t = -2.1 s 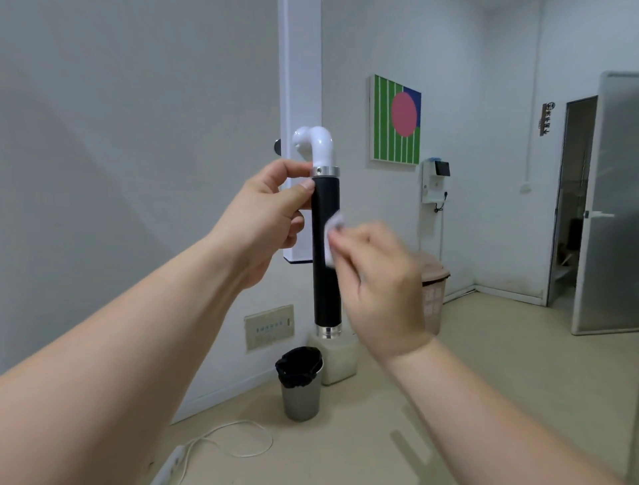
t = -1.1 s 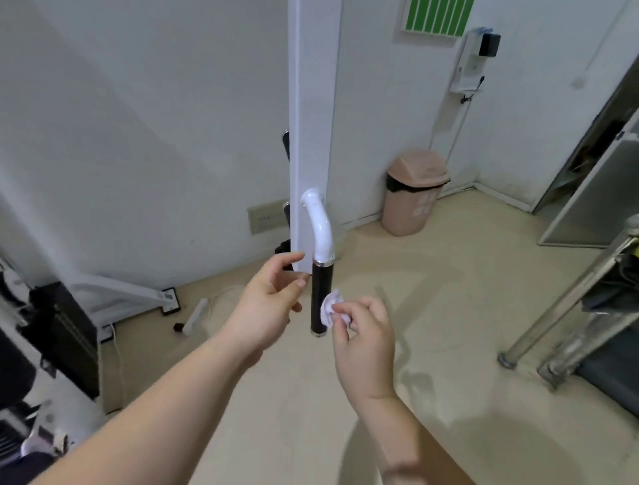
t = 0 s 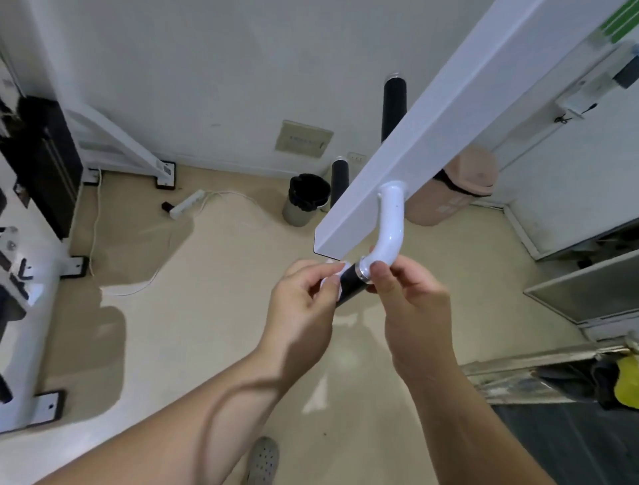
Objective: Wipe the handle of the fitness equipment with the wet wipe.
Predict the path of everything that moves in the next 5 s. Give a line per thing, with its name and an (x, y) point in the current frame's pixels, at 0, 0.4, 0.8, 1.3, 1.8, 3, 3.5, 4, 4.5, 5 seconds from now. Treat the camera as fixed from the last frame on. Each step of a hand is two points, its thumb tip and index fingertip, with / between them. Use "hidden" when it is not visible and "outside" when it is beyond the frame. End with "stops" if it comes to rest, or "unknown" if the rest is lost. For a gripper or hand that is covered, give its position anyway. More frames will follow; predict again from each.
white wet wipe: (330, 281) (313, 293) (330, 282) (333, 277) (345, 275) (339, 294) (343, 294) (327, 303) (352, 277) (348, 278)
left hand: (335, 275)/(354, 270) (304, 306)/(319, 287) (332, 286)/(341, 277) (328, 290)/(339, 265) (346, 277)/(349, 287) (337, 299)/(344, 290) (342, 297)/(348, 293) (333, 309)/(331, 298) (364, 288)/(368, 266) (361, 284)/(363, 294)
right hand: (375, 260)/(362, 265) (368, 263)/(371, 271) (370, 265)/(370, 267) (365, 267)/(363, 266) (370, 266)/(371, 268) (382, 269)/(380, 275) (380, 271)/(377, 274) (375, 271)/(373, 275) (378, 270)/(369, 268) (372, 270)/(362, 275)

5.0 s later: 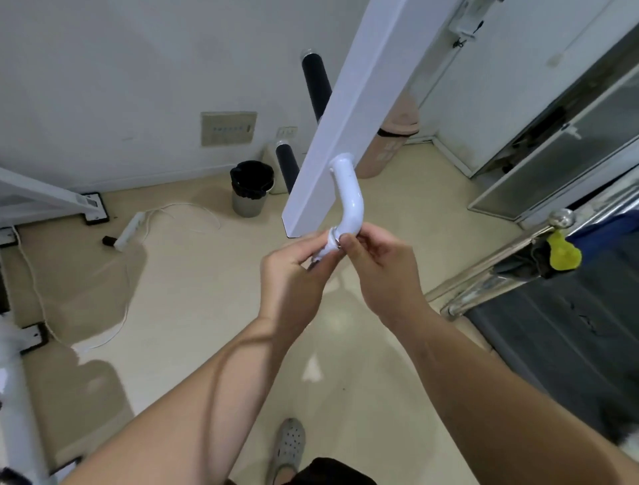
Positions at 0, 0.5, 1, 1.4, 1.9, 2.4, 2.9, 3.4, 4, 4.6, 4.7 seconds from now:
white wet wipe: (326, 247) (292, 293) (336, 289) (373, 271) (424, 198) (392, 123) (344, 88) (339, 48) (301, 58) (315, 61) (328, 93)
left hand: (339, 249)/(343, 256) (304, 297)/(300, 300) (344, 296)/(353, 286) (378, 274)/(385, 272) (421, 213)/(429, 198) (377, 133)/(389, 111) (384, 111)/(387, 90) (385, 85)/(350, 91) (358, 96)/(331, 92) (353, 96)/(340, 84) (352, 98)/(332, 86)
right hand: (345, 234)/(337, 240) (342, 235)/(333, 238) (341, 275)/(339, 268) (372, 273)/(371, 273) (420, 192)/(425, 192) (387, 113)/(396, 115) (341, 87)/(346, 84) (339, 54)/(343, 45) (313, 60)/(300, 55) (330, 53)/(305, 59) (344, 89)/(318, 100)

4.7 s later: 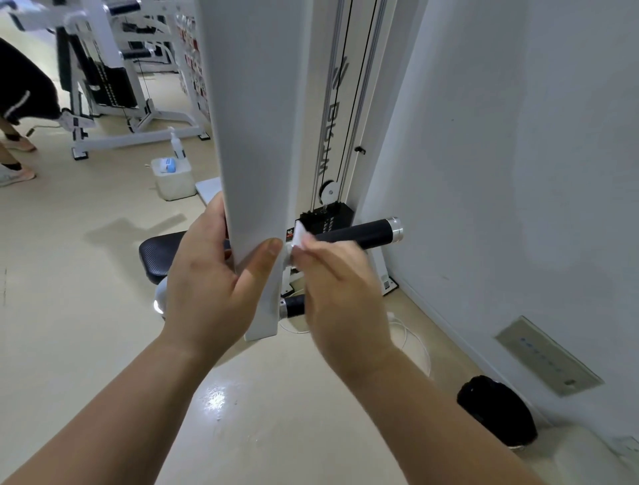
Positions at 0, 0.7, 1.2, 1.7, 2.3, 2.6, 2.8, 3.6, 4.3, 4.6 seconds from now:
white wet wipe: (299, 235) (331, 226) (303, 242) (293, 244) (354, 234) (327, 252) (390, 236) (326, 267) (337, 277) (380, 266)
left hand: (270, 237)/(256, 207) (268, 237)/(204, 178) (267, 237)/(204, 180) (270, 245)/(205, 183) (268, 248)/(206, 189) (271, 255)/(211, 193) (264, 258)/(210, 194) (252, 276)/(230, 203) (253, 283)/(224, 191) (254, 279)/(225, 191)
right hand: (315, 248)/(305, 241) (347, 240)/(335, 233) (328, 244)/(312, 241) (294, 239)/(287, 245) (362, 224)/(351, 231) (345, 262)/(334, 257) (404, 253)/(396, 240) (333, 277)/(336, 276) (335, 297)/(332, 275) (362, 283)/(367, 262)

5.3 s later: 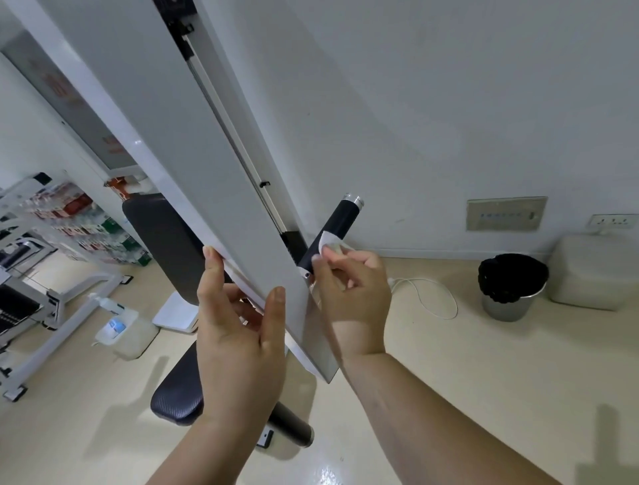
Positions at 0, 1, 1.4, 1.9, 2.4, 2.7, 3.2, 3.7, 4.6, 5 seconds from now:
white wet wipe: (329, 243) (310, 232) (303, 228) (340, 272) (380, 267) (352, 277) (322, 292) (301, 313) (325, 293) (339, 283)
left hand: (281, 290)/(218, 246) (268, 295)/(200, 249) (267, 287)/(202, 236) (274, 302)/(222, 275) (394, 385)/(348, 353) (340, 359)/(306, 364) (319, 337)/(273, 343) (314, 333)/(278, 330) (317, 332)/(294, 340) (313, 338)/(296, 348)
right hand: (316, 257)/(314, 247) (333, 213)/(312, 225) (333, 224)/(312, 220) (363, 263)/(349, 269) (406, 272)/(389, 262) (367, 276)/(354, 276) (341, 285)/(321, 289) (325, 307)/(306, 313) (347, 293)/(324, 294) (362, 276)/(342, 276)

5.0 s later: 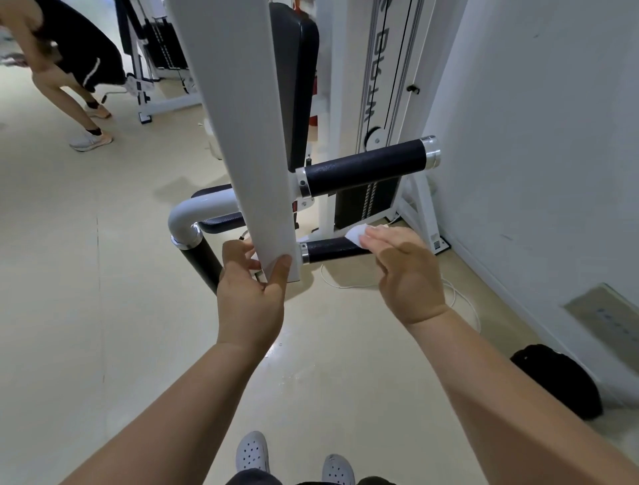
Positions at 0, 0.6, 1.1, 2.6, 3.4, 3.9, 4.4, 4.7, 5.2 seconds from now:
white wet wipe: (357, 235) (333, 243) (312, 250) (378, 244) (358, 250) (382, 251) (387, 247) (352, 245) (368, 238)
left hand: (284, 256)/(259, 250) (283, 261)/(257, 255) (282, 262)/(255, 257) (286, 255)/(270, 230) (283, 250)/(267, 230) (283, 253)/(268, 235) stops
right hand: (384, 249)/(367, 232) (323, 239)/(296, 237) (340, 254)/(310, 241) (378, 264)/(372, 248) (349, 265)/(355, 254) (376, 258)/(380, 252) (383, 264)/(381, 249) (353, 257)/(340, 250) (372, 259)/(363, 238)

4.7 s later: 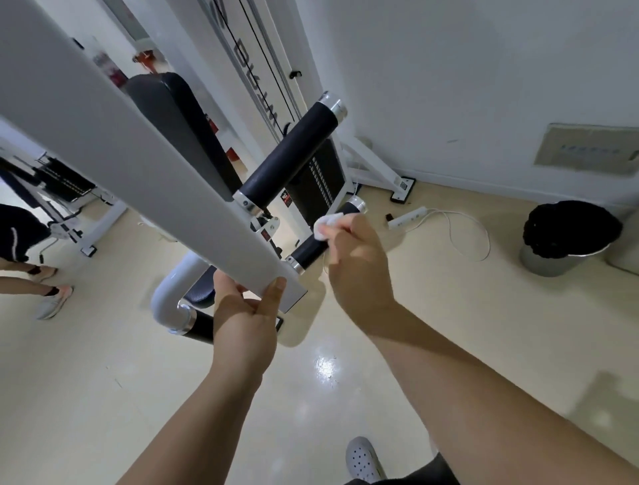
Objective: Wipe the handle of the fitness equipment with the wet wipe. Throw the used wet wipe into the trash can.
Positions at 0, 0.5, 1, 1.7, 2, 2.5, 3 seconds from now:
white wet wipe: (326, 226) (335, 213) (315, 271) (572, 380) outside outside outside
left hand: (276, 276)/(252, 268) (283, 281)/(252, 267) (282, 331)/(242, 274) (553, 380)/(583, 401) outside outside outside
right hand: (333, 235)/(318, 237) (351, 226)/(331, 215) (328, 289)/(309, 280) (584, 395)/(599, 387) outside outside outside

